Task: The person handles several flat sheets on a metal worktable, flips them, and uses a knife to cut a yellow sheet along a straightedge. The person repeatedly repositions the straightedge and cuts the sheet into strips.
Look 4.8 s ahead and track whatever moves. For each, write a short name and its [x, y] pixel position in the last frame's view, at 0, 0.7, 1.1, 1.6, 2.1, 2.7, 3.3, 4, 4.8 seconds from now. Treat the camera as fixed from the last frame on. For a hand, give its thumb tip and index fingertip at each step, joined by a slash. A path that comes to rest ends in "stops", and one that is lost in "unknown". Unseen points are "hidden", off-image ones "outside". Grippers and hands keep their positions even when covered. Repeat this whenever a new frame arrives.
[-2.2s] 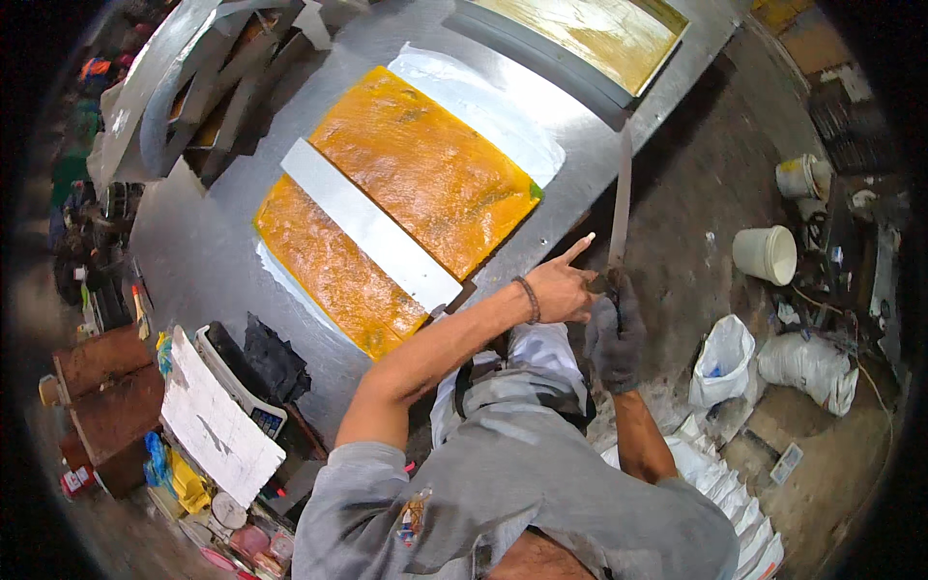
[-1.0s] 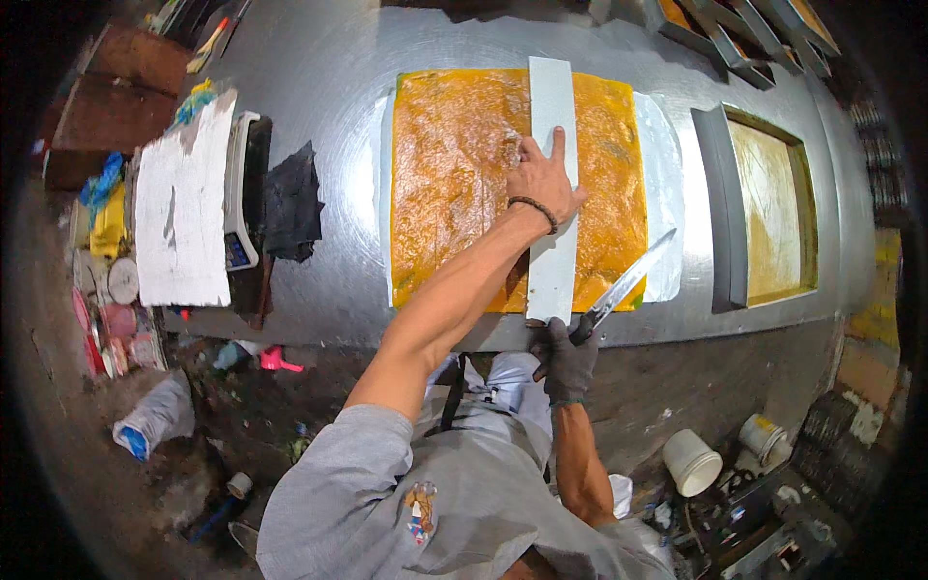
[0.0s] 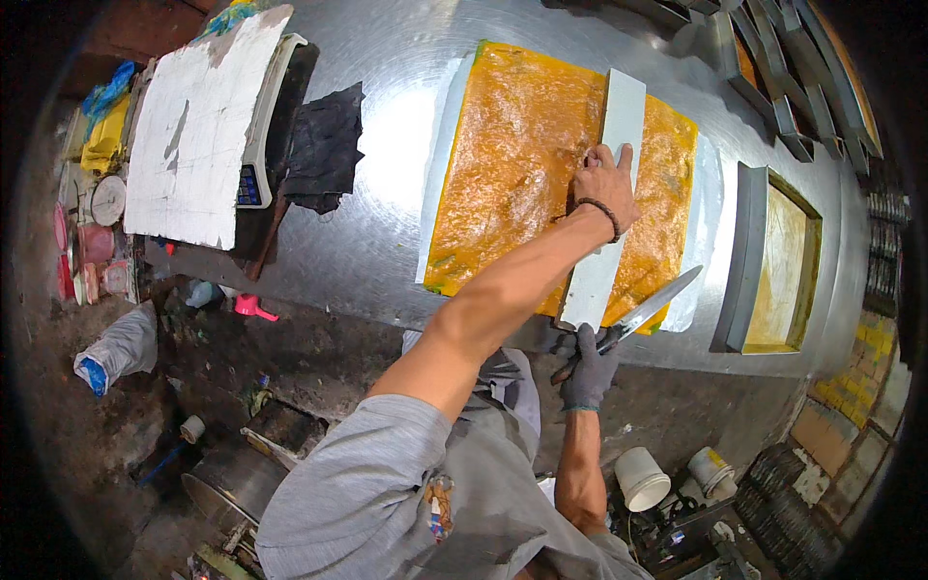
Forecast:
long knife with black handle: [634, 319] [639, 323] [642, 323] [645, 311] [651, 168] [642, 129] [665, 128] [657, 133] [644, 127]
left hand: [633, 212]/[619, 148] [626, 213]/[621, 144] [627, 213]/[623, 145] [620, 213]/[621, 145] [603, 215]/[611, 143] [599, 219]/[610, 147] [613, 224]/[617, 150] [609, 222]/[614, 149] [582, 212]/[606, 145]
right hand: [583, 330]/[589, 329] [593, 326]/[596, 332] [596, 328]/[599, 334] [601, 331]/[602, 336] [638, 218]/[656, 194] [634, 164]/[644, 151] [630, 176]/[652, 159] [641, 175]/[649, 162] [633, 165]/[635, 154]

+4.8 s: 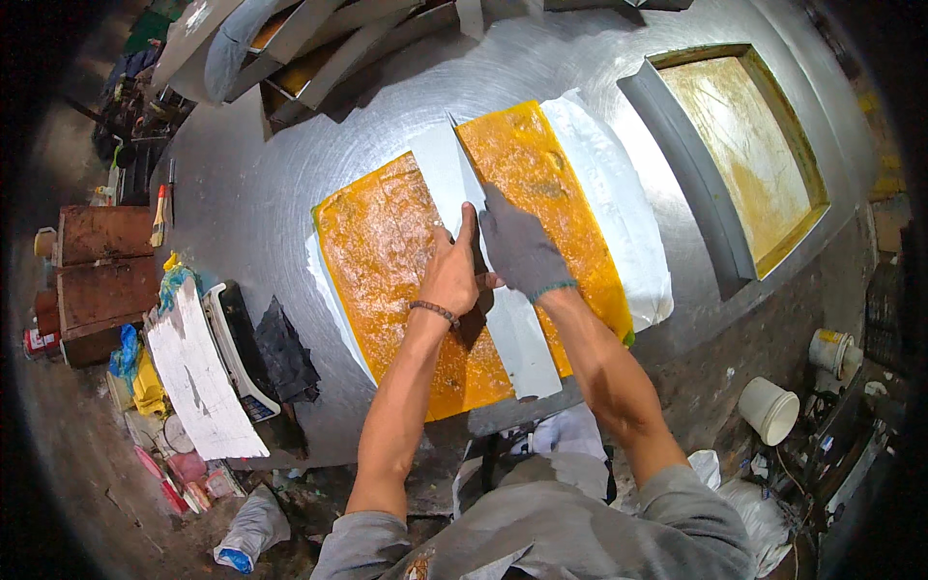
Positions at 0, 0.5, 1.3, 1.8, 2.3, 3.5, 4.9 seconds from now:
long knife with black handle: [473, 165] [471, 161] [488, 205] [507, 247] [512, 258] [541, 334] [552, 379]
left hand: [488, 281]/[464, 206] [494, 285]/[465, 207] [484, 282]/[461, 204] [489, 282]/[457, 203] [488, 280]/[454, 201] [480, 271]/[448, 197] [477, 268]/[446, 193]
right hand: [485, 216]/[490, 193] [488, 215]/[488, 202] [503, 254]/[504, 232] [518, 295]/[520, 268] [524, 314]/[525, 285] [549, 387]/[553, 350] [562, 426]/[565, 392]

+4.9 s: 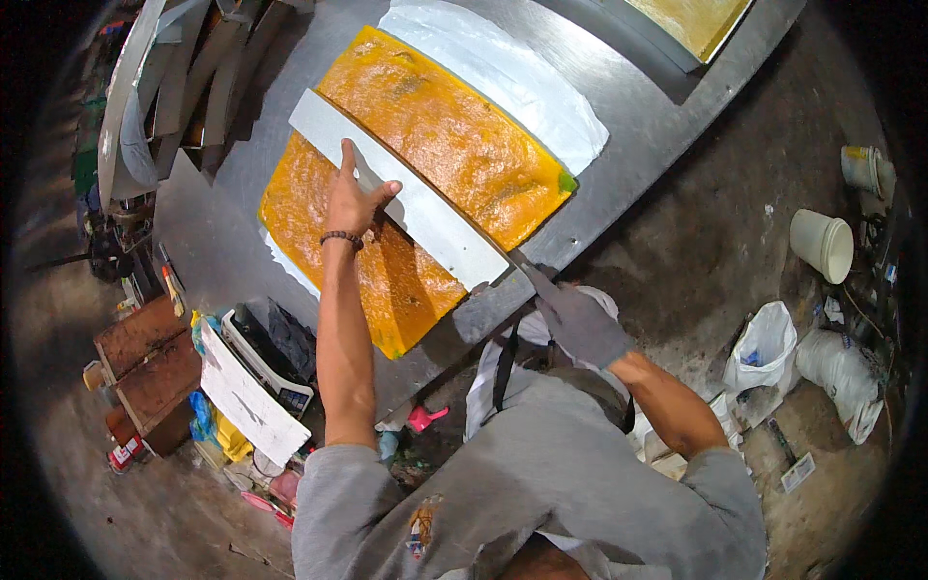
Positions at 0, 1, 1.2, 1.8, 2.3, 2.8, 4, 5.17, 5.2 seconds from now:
long knife with black handle: [516, 262] [528, 177] [566, 154] [565, 162] [569, 164] [567, 172] [564, 166] [406, 50] [403, 49]
pale metal straightedge: [397, 188] [397, 176] [424, 144] [429, 135] stops
left hand: [401, 188]/[346, 142] [409, 147]/[341, 134] [440, 122]/[366, 107] [447, 112]/[377, 102] [448, 107]/[379, 100] [453, 115]/[382, 93] [450, 120]/[382, 95] [453, 135]/[382, 102] [453, 134]/[381, 102]
right hand: [549, 310]/[537, 271] [508, 267]/[527, 259] [541, 244]/[553, 233] [546, 235]/[558, 226] [547, 235]/[560, 208] [542, 228]/[554, 208] [546, 228]/[555, 221] [448, 120]/[442, 82] [448, 119]/[442, 81]

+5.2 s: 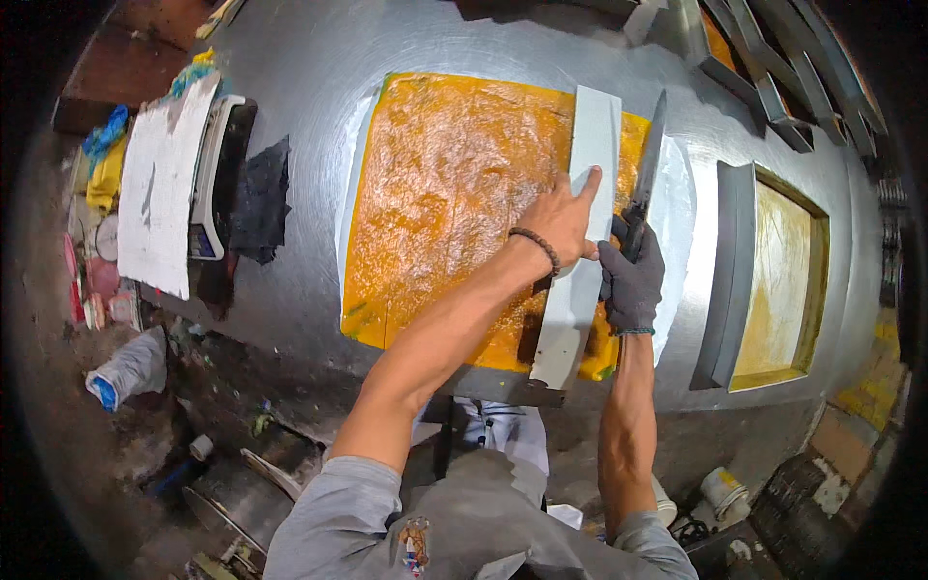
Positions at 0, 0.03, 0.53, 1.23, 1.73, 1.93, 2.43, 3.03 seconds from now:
long knife with black handle: [648, 174] [648, 171] [649, 167] [669, 273] [621, 348] [624, 351] [618, 342] [634, 203]
pale metal straightedge: [586, 239] [587, 237] [585, 232] [570, 233] [567, 235] [567, 237] [565, 236] [562, 231]
left hand: [593, 255]/[590, 169] [593, 254]/[590, 168] [592, 252]/[587, 166] [574, 249]/[578, 161] [568, 238]/[570, 153] [566, 236]/[572, 152] [562, 236]/[572, 152] [567, 241]/[576, 158]
right hand: [603, 243]/[625, 213] [604, 243]/[626, 212] [607, 242]/[629, 208] [605, 327]/[617, 317] [548, 381]/[553, 386] [551, 378]/[554, 385] [547, 376]/[550, 381] [610, 275]/[630, 249]

